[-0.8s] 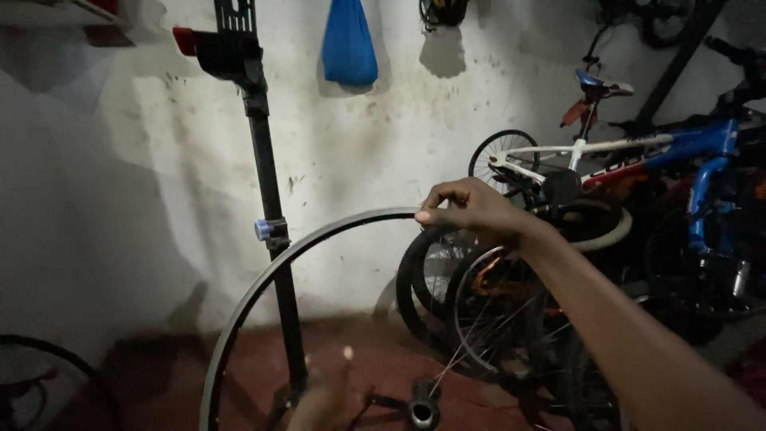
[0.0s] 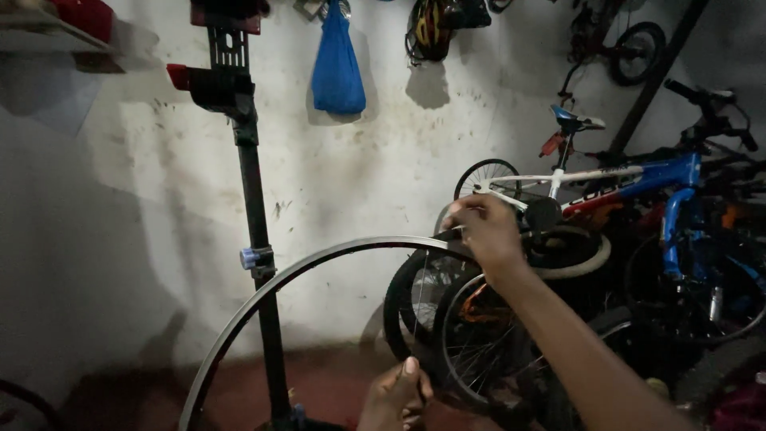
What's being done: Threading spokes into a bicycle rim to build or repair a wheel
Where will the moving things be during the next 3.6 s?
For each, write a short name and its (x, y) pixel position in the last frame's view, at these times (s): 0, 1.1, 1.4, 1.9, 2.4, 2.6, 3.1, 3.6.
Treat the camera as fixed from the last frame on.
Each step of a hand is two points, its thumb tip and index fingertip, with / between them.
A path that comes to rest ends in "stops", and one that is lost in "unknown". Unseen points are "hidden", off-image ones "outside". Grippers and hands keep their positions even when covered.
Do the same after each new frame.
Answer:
silver bicycle wheel rim: (395, 413) (394, 408) (394, 407) (397, 416) (402, 424) (397, 414) (399, 405) (400, 396)
round metal spoke wrench: hidden hidden (419, 318) (425, 299) (424, 269) (425, 276) stops
left hand: (413, 357)/(427, 393) (413, 361)/(430, 358) (412, 361)/(434, 365) (412, 363)/(432, 363) (411, 372)/(429, 365) (411, 370)/(433, 374) (411, 366)/(433, 370) (410, 374)/(432, 373)
right hand: (452, 208)/(451, 211) (421, 278)/(418, 282) (415, 308)/(408, 279) (422, 283)/(415, 286) (417, 274)/(414, 267) (420, 278)/(413, 275) stops

